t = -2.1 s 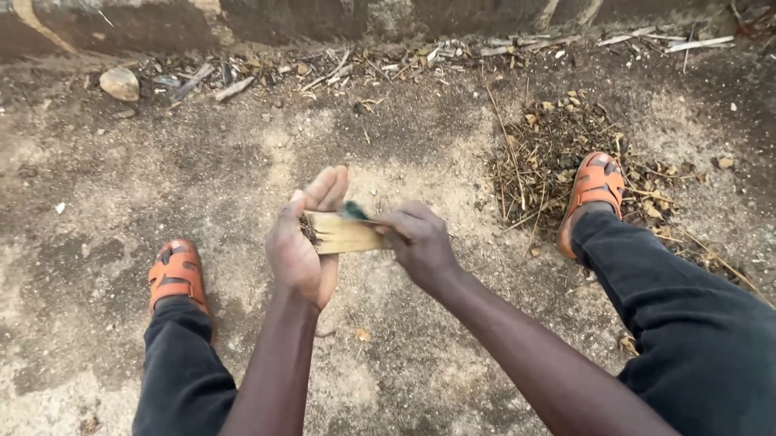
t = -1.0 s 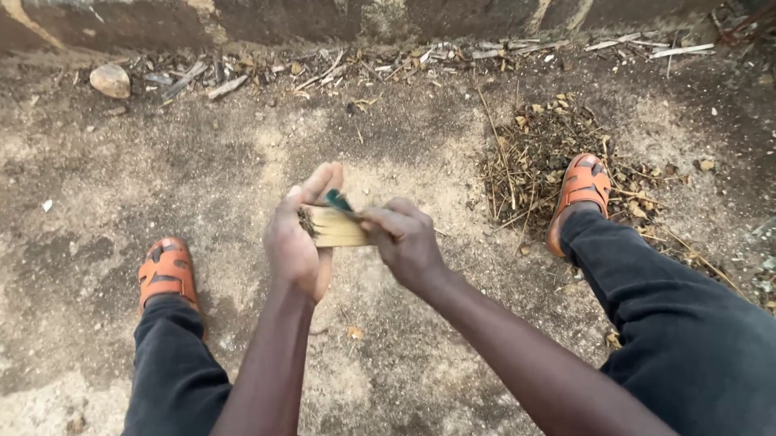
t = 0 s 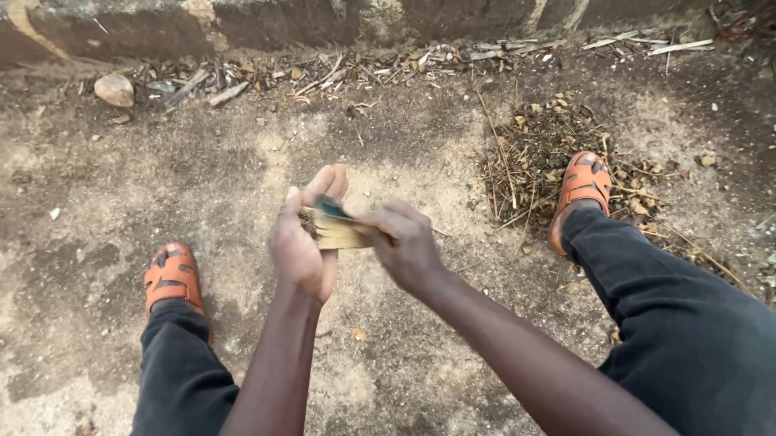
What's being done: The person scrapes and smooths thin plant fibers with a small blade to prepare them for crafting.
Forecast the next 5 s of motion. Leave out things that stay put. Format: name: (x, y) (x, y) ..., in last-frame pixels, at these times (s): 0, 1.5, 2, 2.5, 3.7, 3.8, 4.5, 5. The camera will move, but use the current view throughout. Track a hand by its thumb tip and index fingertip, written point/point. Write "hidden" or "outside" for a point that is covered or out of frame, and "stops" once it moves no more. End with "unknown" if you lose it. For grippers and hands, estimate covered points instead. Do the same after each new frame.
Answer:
dark green sandpaper strip: (337, 212) (308, 174) (285, 176) (277, 170) (299, 178) (310, 180) (336, 230) (352, 222)
left hand: (291, 191)/(328, 168) (295, 180)/(283, 152) (247, 182)/(254, 156) (238, 172)/(256, 149) (272, 173)/(288, 158) (284, 173)/(304, 161) (271, 173)/(292, 152) (274, 179)/(300, 154)
right hand: (362, 227)/(358, 225) (379, 209)/(376, 200) (358, 276)/(379, 209) (344, 275)/(364, 195) (376, 255)/(364, 206) (383, 203)/(379, 160) (369, 227)/(365, 242) (371, 233)/(368, 240)

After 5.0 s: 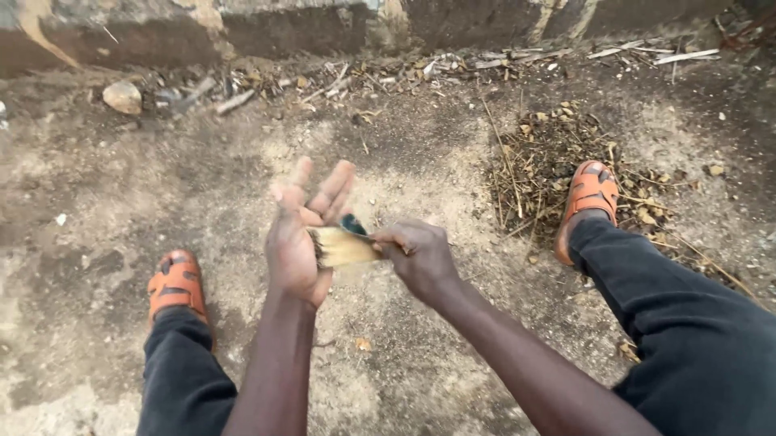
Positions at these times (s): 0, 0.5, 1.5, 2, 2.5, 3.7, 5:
flat pale wood piece: (352, 249) (335, 236) (344, 228) (352, 240) (349, 234) (351, 253) (347, 232)
dark green sandpaper strip: (358, 229) (316, 248) (319, 238) (372, 237) (329, 250) (338, 234) (313, 249)
left hand: (281, 186)/(307, 161) (270, 183)/(305, 153) (317, 202)/(325, 162) (308, 203)/(323, 168) (317, 205)/(334, 170) (323, 209)/(339, 167) (320, 209)/(327, 165)
right hand: (376, 240)/(373, 247) (345, 253)/(343, 255) (357, 250)/(351, 247) (385, 246)/(380, 249) (365, 253)/(362, 252) (359, 238)/(353, 238) (359, 248)/(353, 252)

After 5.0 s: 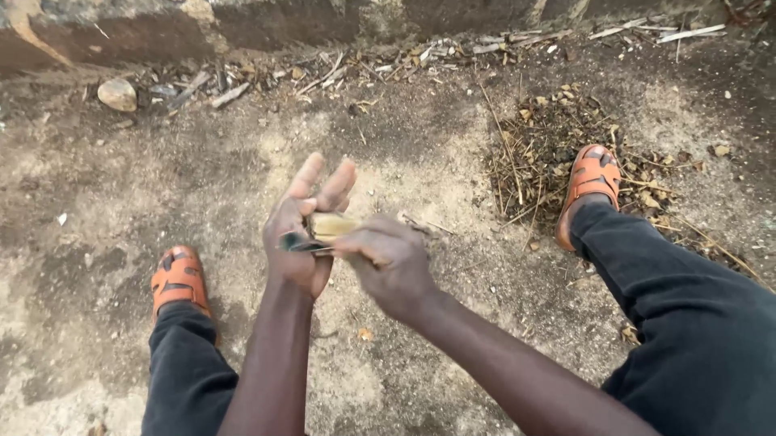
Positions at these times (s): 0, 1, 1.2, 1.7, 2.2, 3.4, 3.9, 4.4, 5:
flat pale wood piece: (338, 226) (346, 243) (347, 242) (361, 237) (348, 243) (348, 230) (341, 219) (349, 234) (340, 238)
dark green sandpaper strip: (304, 245) (345, 221) (340, 221) (374, 212) (342, 221) (354, 214) (319, 221) (363, 222) (342, 223)
left hand: (308, 204)/(315, 159) (307, 207)/(315, 159) (309, 203)/(316, 156) (318, 206)/(323, 158) (316, 201)/(304, 150) (292, 181)/(303, 147) (302, 193)/(306, 145) (298, 198)/(303, 151) (297, 201)/(296, 158)
right hand: (351, 242)/(345, 246) (375, 231)/(369, 234) (362, 229)/(357, 233) (391, 223)/(387, 227) (365, 229)/(361, 234) (380, 242)/(375, 236) (357, 235)/(356, 234) (378, 237)/(374, 232) (364, 239)/(362, 238)

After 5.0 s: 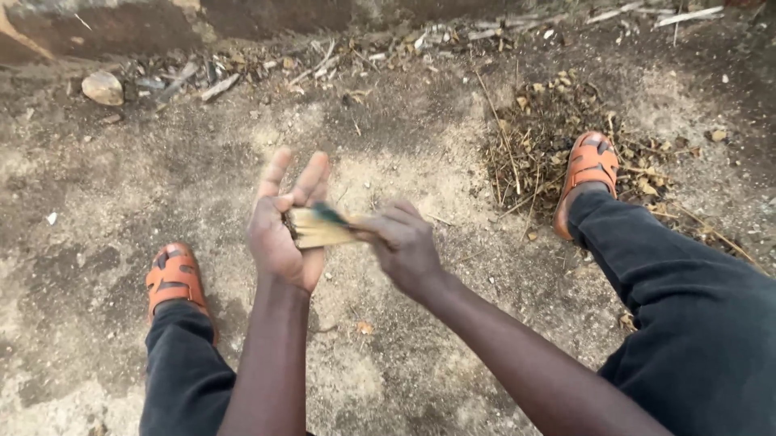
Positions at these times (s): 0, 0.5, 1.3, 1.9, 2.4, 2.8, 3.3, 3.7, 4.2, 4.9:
dark green sandpaper strip: (333, 217) (352, 212) (348, 206) (350, 210) (323, 219) (318, 232) (297, 242) (327, 227) (340, 215) (322, 221)
right hand: (357, 232)/(355, 231) (377, 231)/(372, 232) (376, 228)/(368, 221) (368, 224)/(365, 222) (360, 224)/(353, 226) (360, 227)/(353, 233) (332, 239)/(327, 243) (353, 237)/(347, 236) (372, 230)/(366, 237) (367, 231)/(356, 233)

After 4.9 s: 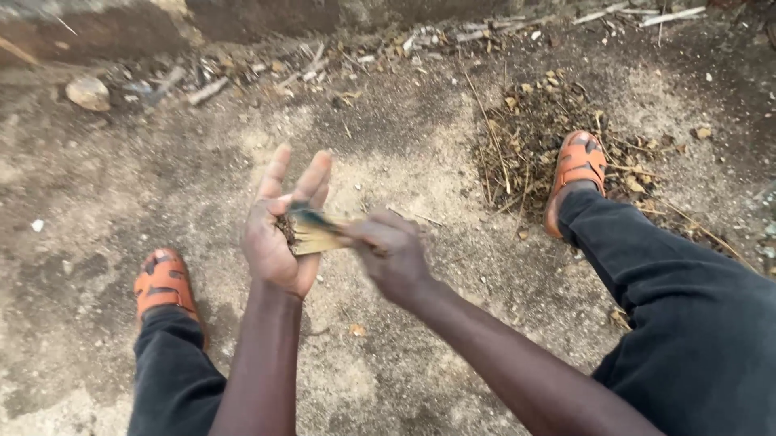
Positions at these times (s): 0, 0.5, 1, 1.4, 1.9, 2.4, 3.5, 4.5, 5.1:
flat pale wood piece: (323, 239) (322, 240) (332, 233) (322, 235) (331, 231) (342, 230) (333, 231) (313, 234) (308, 235)
dark green sandpaper strip: (315, 220) (299, 218) (310, 197) (300, 199) (330, 208) (352, 198) (344, 214) (301, 216) (270, 211)
left hand: (285, 201)/(285, 148) (286, 193)/(286, 148) (288, 203)/(291, 156) (283, 203)/(271, 152) (290, 203)/(270, 150) (293, 204)/(268, 150) (275, 198)/(258, 157) (280, 198)/(269, 155) (287, 193)/(277, 157)
right hand: (360, 231)/(349, 233) (335, 233)/(328, 231) (349, 219)/(340, 211) (349, 224)/(338, 227) (352, 222)/(347, 226) (374, 221)/(366, 227) (365, 235)/(361, 241) (334, 241)/(331, 241) (331, 232)/(323, 233)

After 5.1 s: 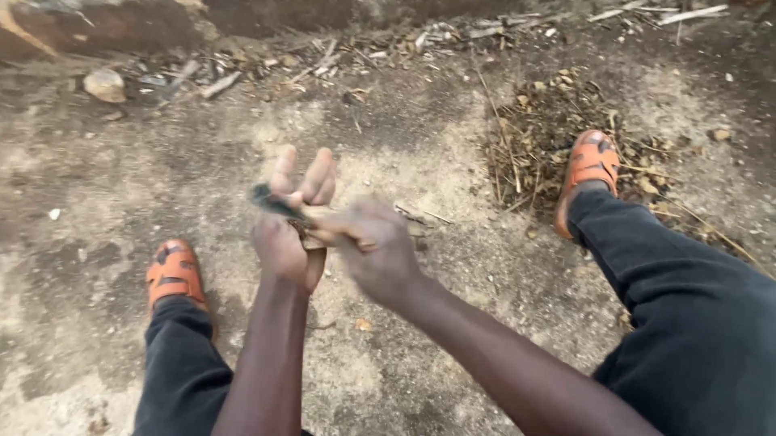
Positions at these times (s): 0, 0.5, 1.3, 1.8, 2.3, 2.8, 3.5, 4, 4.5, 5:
flat pale wood piece: (318, 230) (340, 229) (331, 236) (341, 227) (318, 224) (346, 228) (350, 225) (342, 223) (346, 226) (349, 227)
dark green sandpaper strip: (280, 206) (335, 188) (265, 192) (346, 195) (268, 228) (357, 198) (369, 197) (322, 224) (364, 154) (238, 209)
left hand: (297, 188)/(287, 152) (302, 198)/(292, 152) (308, 183)/(296, 150) (277, 180)/(286, 155) (296, 191)/(285, 153) (291, 194)/(287, 151) (292, 190)/(272, 145) (272, 188)/(261, 152) (285, 173)/(277, 148) (218, 182)/(270, 152)
right hand: (341, 228)/(332, 228) (354, 219)/(345, 215) (338, 217)/(327, 208) (365, 223)/(357, 217) (327, 240)/(323, 231) (372, 222)/(361, 226) (381, 216)/(376, 220) (368, 234)/(358, 234) (380, 193)/(375, 183) (326, 274)/(336, 219)

